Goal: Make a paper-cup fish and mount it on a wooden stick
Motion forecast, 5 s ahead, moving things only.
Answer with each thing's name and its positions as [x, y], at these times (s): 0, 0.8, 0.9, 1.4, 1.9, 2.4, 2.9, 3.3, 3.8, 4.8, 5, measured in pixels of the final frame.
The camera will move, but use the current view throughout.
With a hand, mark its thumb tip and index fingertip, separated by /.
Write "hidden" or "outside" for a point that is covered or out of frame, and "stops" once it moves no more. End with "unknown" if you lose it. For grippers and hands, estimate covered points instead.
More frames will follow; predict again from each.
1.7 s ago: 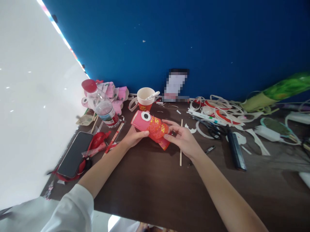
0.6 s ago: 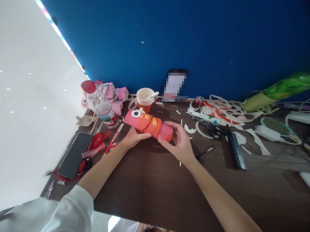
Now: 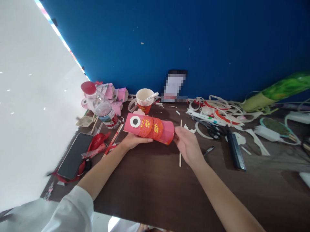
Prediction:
red paper-cup fish head section with eye: [139, 125] [154, 132] [153, 132] [154, 133] [154, 133] [155, 140] [155, 139] [154, 140] [154, 139] [156, 139] [154, 135]
red and pink paper-cup fish tail section: [164, 131] [181, 134] [180, 135] [179, 136] [181, 137] [175, 142] [179, 142] [177, 143] [178, 143] [179, 142] [181, 141]
left hand: [151, 141]/[149, 122] [153, 138]/[153, 121] [155, 139]/[155, 124] [158, 139]/[155, 125] [158, 143]/[149, 117] [162, 153]/[166, 135] [160, 148]/[162, 133] [162, 149]/[163, 133] [161, 146]/[163, 132] [164, 149]/[164, 126] [147, 131]/[137, 114]
right hand: [174, 128]/[170, 128] [174, 136]/[176, 129] [172, 138]/[173, 130] [169, 140]/[172, 132] [172, 139]/[172, 132] [168, 143]/[167, 140] [173, 141]/[173, 137] [172, 143]/[172, 138] [172, 143]/[173, 140] [174, 141]/[173, 135] [178, 139]/[177, 133]

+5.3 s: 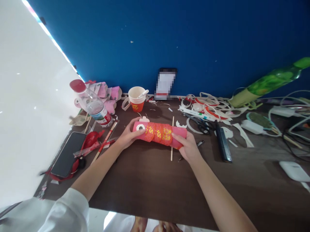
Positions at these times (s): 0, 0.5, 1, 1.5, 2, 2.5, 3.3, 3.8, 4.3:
red and pink paper-cup fish tail section: [173, 136] [172, 135] [172, 134] [169, 136] [168, 133] [163, 129] [166, 130] stops
left hand: [143, 129]/[141, 118] [145, 133]/[143, 122] [143, 135]/[140, 116] [148, 145]/[151, 130] [143, 134]/[145, 129] [144, 132]/[148, 124] [154, 134]/[150, 124] stops
right hand: [172, 132]/[170, 129] [172, 130]/[170, 127] [168, 134]/[169, 127] [161, 130]/[160, 128] [163, 122]/[163, 124] [159, 133]/[156, 123] [161, 131]/[157, 124] [221, 142]/[228, 144] [224, 146]/[225, 150]

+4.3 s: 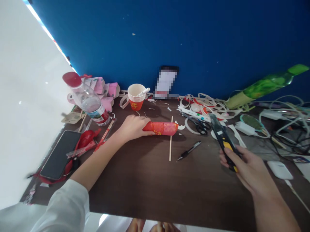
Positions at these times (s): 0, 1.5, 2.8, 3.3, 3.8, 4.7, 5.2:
red paper-cup fish head section with eye: [150, 128] [145, 129] [149, 131] [148, 130] [151, 132] stops
red and pink paper-cup fish tail section: [168, 129] [166, 132] [164, 118] [172, 126] [170, 128] stops
black and yellow utility knife: [224, 143] [180, 121] [182, 112] [185, 123] [176, 130] [170, 141] [162, 139]
left hand: [153, 132]/[147, 123] [146, 135]/[148, 124] [151, 137]/[151, 125] [149, 133]/[152, 125] [151, 139]/[155, 124] [149, 138]/[149, 130] [149, 138]/[149, 130]
right hand: [221, 147]/[222, 151] [175, 133]/[180, 128] [177, 122]/[183, 119] [189, 132]/[193, 125] [185, 139]/[186, 130] [197, 148]/[192, 138] [197, 143]/[190, 135]

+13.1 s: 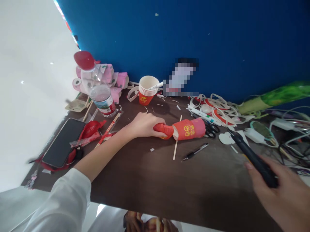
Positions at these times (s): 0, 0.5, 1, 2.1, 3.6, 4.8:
red paper-cup fish head section with eye: [163, 130] [160, 125] [160, 126] [161, 127] [163, 131] [156, 120]
red and pink paper-cup fish tail section: [189, 129] [189, 129] [189, 129] [192, 136] [192, 137] [178, 121]
black and yellow utility knife: [254, 160] [229, 160] [241, 161] stops
thin wooden stick: [177, 140] [177, 140] [177, 140] [177, 140] [177, 140] [187, 145]
left hand: [166, 135]/[161, 127] [162, 129]/[158, 119] [162, 130]/[160, 120] [166, 135]/[166, 121] [166, 139]/[169, 125] [156, 125]/[157, 114]
right hand: [248, 164]/[253, 154] [217, 164]/[228, 160] [197, 140]/[204, 130] [190, 143]/[194, 132] [181, 141]/[187, 137] [186, 148]/[188, 147]

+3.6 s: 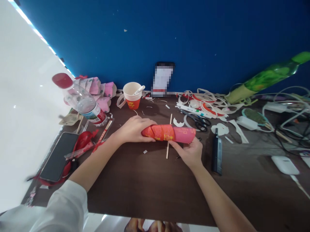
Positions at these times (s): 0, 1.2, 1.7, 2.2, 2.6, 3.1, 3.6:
red paper-cup fish head section with eye: [151, 132] [145, 122] [146, 124] [147, 127] stops
red and pink paper-cup fish tail section: [179, 134] [165, 120] [167, 123] [168, 127] stops
thin wooden stick: [169, 139] [178, 142] [223, 112] [179, 117] [185, 114] [216, 123] [204, 123]
left hand: [154, 139]/[156, 126] [145, 127]/[145, 116] [146, 128]/[147, 117] [149, 132]/[149, 120] [147, 131]/[148, 122] stops
right hand: [170, 139]/[175, 134] [178, 146]/[179, 144] [191, 120]/[191, 123] [164, 129]/[175, 117] [179, 124]/[183, 122] [203, 118]/[192, 122] [189, 119]/[181, 121]

